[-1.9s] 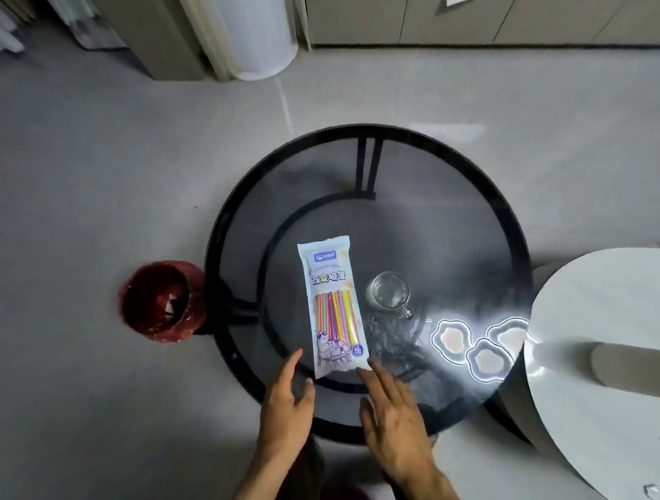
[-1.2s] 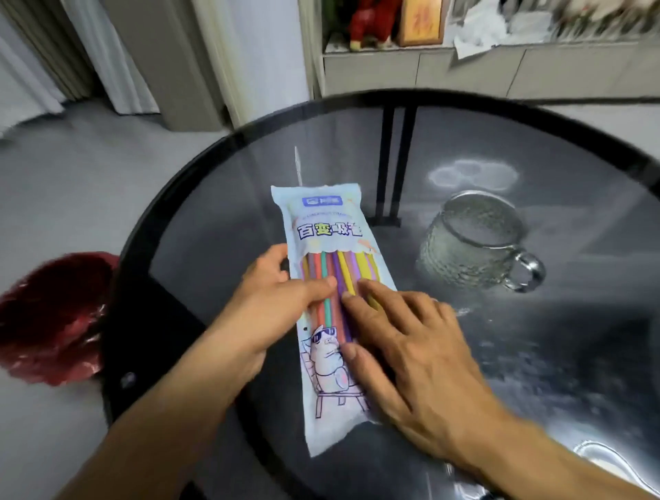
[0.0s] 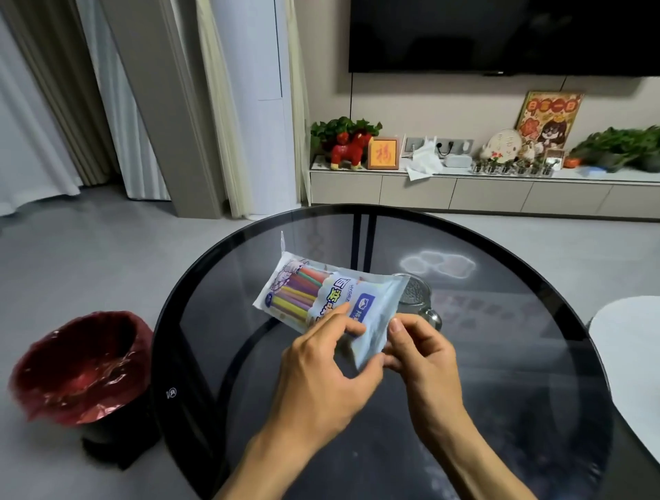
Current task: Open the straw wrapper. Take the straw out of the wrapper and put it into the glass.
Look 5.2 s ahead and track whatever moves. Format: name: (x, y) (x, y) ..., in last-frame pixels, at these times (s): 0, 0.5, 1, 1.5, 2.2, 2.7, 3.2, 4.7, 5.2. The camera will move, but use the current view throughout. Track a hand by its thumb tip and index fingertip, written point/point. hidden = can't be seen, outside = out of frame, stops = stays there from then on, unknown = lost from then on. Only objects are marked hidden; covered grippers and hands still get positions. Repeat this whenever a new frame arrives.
light blue plastic straw packet: (328, 302) (336, 291) (341, 293) (356, 304) (341, 318) (339, 227) (297, 304) (292, 294) (292, 294)
bunch of red, purple and orange straws: hidden hidden hidden hidden hidden hidden hidden (420, 342) (407, 316)
left hand: (381, 359)/(363, 339) (364, 344)/(363, 342) (334, 326)/(333, 333) (336, 349)/(342, 334) (314, 339)/(323, 338) (355, 318)/(339, 279) (339, 344)/(317, 293) (381, 350)/(405, 299) (403, 354)/(412, 369)
right hand: (388, 326)/(378, 329) (371, 340)/(376, 351) (369, 344)/(385, 356) (387, 329)/(396, 343) (374, 343)/(367, 348) (389, 297)/(383, 288) (398, 313)/(395, 314) (454, 370)/(460, 401) (401, 328)/(383, 320)

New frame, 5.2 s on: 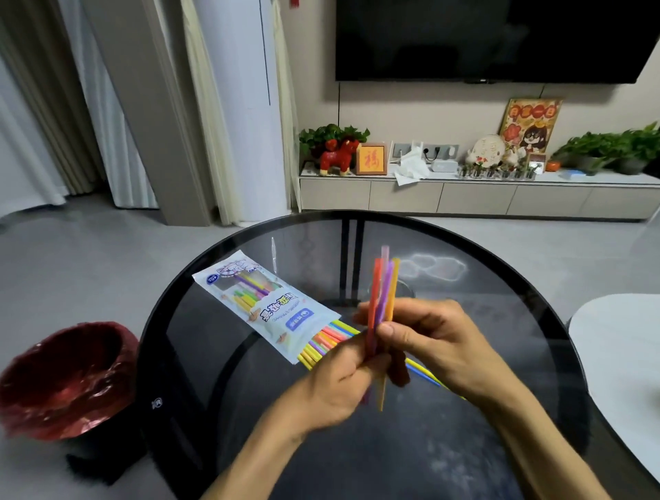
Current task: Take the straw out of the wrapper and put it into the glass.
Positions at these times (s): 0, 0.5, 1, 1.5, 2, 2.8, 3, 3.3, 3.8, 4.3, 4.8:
bunch of red, purple and orange straws: (381, 320) (438, 258) (432, 271) stops
bunch of yellow, blue and green straws: hidden hidden hidden hidden (393, 364) (388, 348) (368, 293) (355, 307) (383, 306) (389, 322) (463, 260)
left hand: (385, 356)/(394, 371) (366, 325)/(368, 319) (343, 338)/(349, 322) (349, 366)/(359, 340) (351, 366)/(354, 336) (367, 353)/(376, 338) (351, 312)/(351, 326) (366, 330)/(374, 338) (375, 355)/(386, 361) (382, 394)/(391, 395) (332, 324)/(337, 316)
right hand: (380, 332)/(364, 324) (426, 261)/(422, 261) (410, 287)/(414, 291) (372, 351)/(390, 366) (379, 360)/(388, 360) (397, 343)/(397, 338) (450, 284)/(448, 255) (385, 308)/(388, 277) (379, 321)/(363, 307) (380, 329)/(371, 324) (450, 256)/(448, 260)

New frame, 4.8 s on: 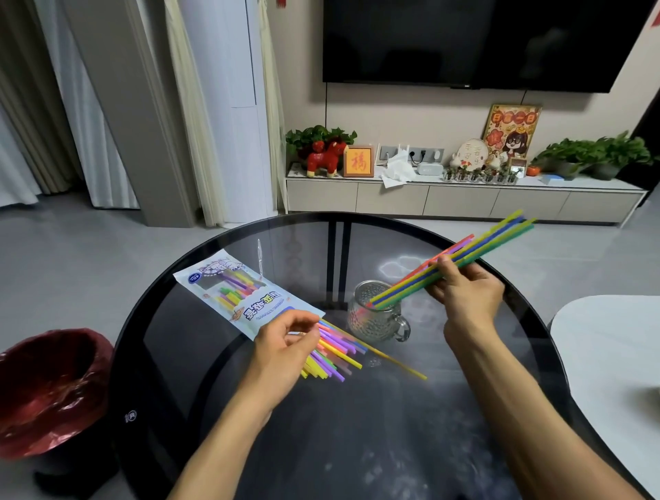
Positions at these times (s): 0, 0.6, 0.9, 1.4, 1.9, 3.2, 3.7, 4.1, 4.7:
bunch of yellow, blue and green straws: (450, 263) (419, 275) (419, 275) (419, 275) (419, 275) (419, 275) hidden hidden hidden
bunch of blue, pink, purple and orange straws: hidden hidden hidden (354, 350) (422, 310) (365, 325) (395, 299) (386, 305) (471, 240)
left hand: (318, 330)/(323, 321) (327, 356)/(326, 325) (340, 383)/(344, 350) (336, 373)/(334, 341) (318, 340)/(318, 301) (372, 386)/(383, 401) (363, 358)/(372, 361) (373, 367)/(383, 387) (322, 331)/(334, 331)
right hand: (437, 259)/(435, 264) (406, 333)/(420, 357) (359, 349)/(375, 370) (373, 363)/(382, 374) (430, 335)/(434, 360) (359, 355)/(354, 342) (378, 315)/(371, 310) (369, 332)/(358, 324) (456, 232)/(450, 236)

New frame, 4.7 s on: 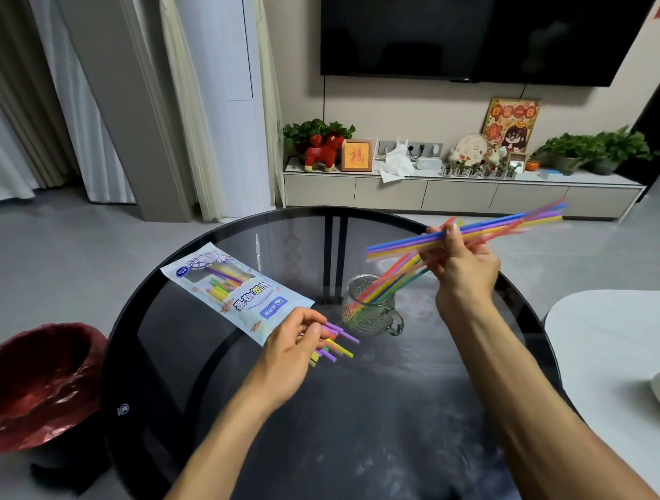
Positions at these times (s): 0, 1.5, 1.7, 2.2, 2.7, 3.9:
bunch of blue, pink, purple and orange straws: (464, 234) (412, 272) (412, 272) (412, 272) (412, 272) hidden
bunch of purple, red and yellow straws: hidden hidden (329, 339) (333, 338) (346, 324) (360, 341)
left hand: (314, 325)/(326, 325) (325, 384)/(321, 354) (329, 376)/(322, 350) (330, 373)/(322, 350) (321, 359)/(313, 337) (368, 361)/(380, 364)
right hand: (449, 226)/(443, 230) (329, 353)/(346, 344) (345, 353)/(359, 342) (338, 346)/(356, 359) (390, 331)/(397, 343) (368, 326)/(353, 303)

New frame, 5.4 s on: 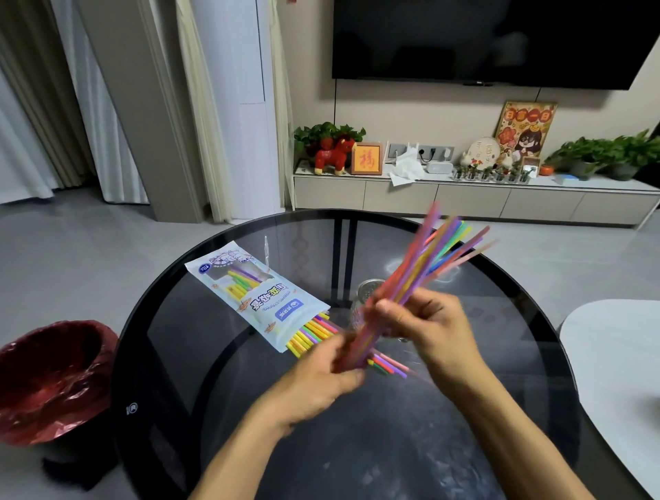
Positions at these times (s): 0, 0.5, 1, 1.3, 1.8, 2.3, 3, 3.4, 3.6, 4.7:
bunch of purple, red and yellow straws: (397, 289) (433, 268) (425, 273) (425, 273) (425, 273) (425, 273) (425, 273) (425, 273) (425, 273) hidden
bunch of green, orange, yellow and pink straws: hidden hidden hidden hidden hidden (351, 354) (419, 301) (366, 354) (353, 275) (400, 286)
left hand: (366, 374)/(374, 344) (315, 329)/(322, 318) (332, 367)/(325, 331) (332, 386)/(328, 346) (335, 380)/(336, 339) (339, 379)/(337, 339) (319, 347)/(310, 315) (333, 350)/(354, 336) (319, 297)/(337, 295) (342, 352)/(345, 328)
right hand: (378, 305)/(373, 299) (419, 269)/(416, 264) (401, 330)/(422, 350) (352, 365)/(367, 369) (353, 369)/(363, 379) (350, 357)/(369, 376) (452, 324)/(454, 353) (398, 313)/(376, 371) (453, 271)/(407, 305) (392, 287)/(389, 284)

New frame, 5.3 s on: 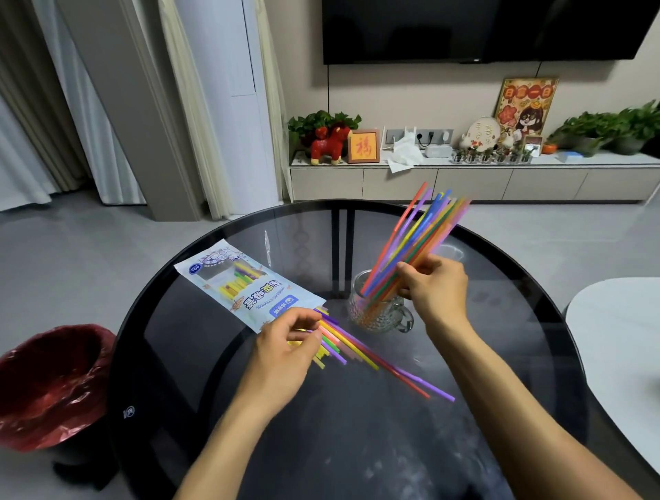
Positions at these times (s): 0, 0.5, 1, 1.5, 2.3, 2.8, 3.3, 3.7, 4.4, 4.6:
bunch of pink, yellow, red and purple straws: hidden hidden (379, 358) (422, 299) (329, 327) (335, 289) (339, 303) (352, 316) (373, 299) (441, 246)
left hand: (318, 331)/(325, 322) (326, 355)/(322, 326) (329, 366)/(324, 332) (324, 349)/(320, 320) (309, 337)/(317, 342) (339, 334)/(357, 327) (351, 343)/(364, 331) (351, 376)/(368, 377) (357, 346)/(366, 356) (322, 324)/(329, 321)
right hand: (398, 259)/(397, 269) (354, 370)/(383, 363) (376, 357)/(376, 344) (443, 322)/(442, 337) (387, 301)/(380, 271) (334, 331)/(333, 268) (344, 321)/(335, 274) (341, 341)/(334, 338) (367, 301)/(360, 296) (433, 240)/(429, 239)

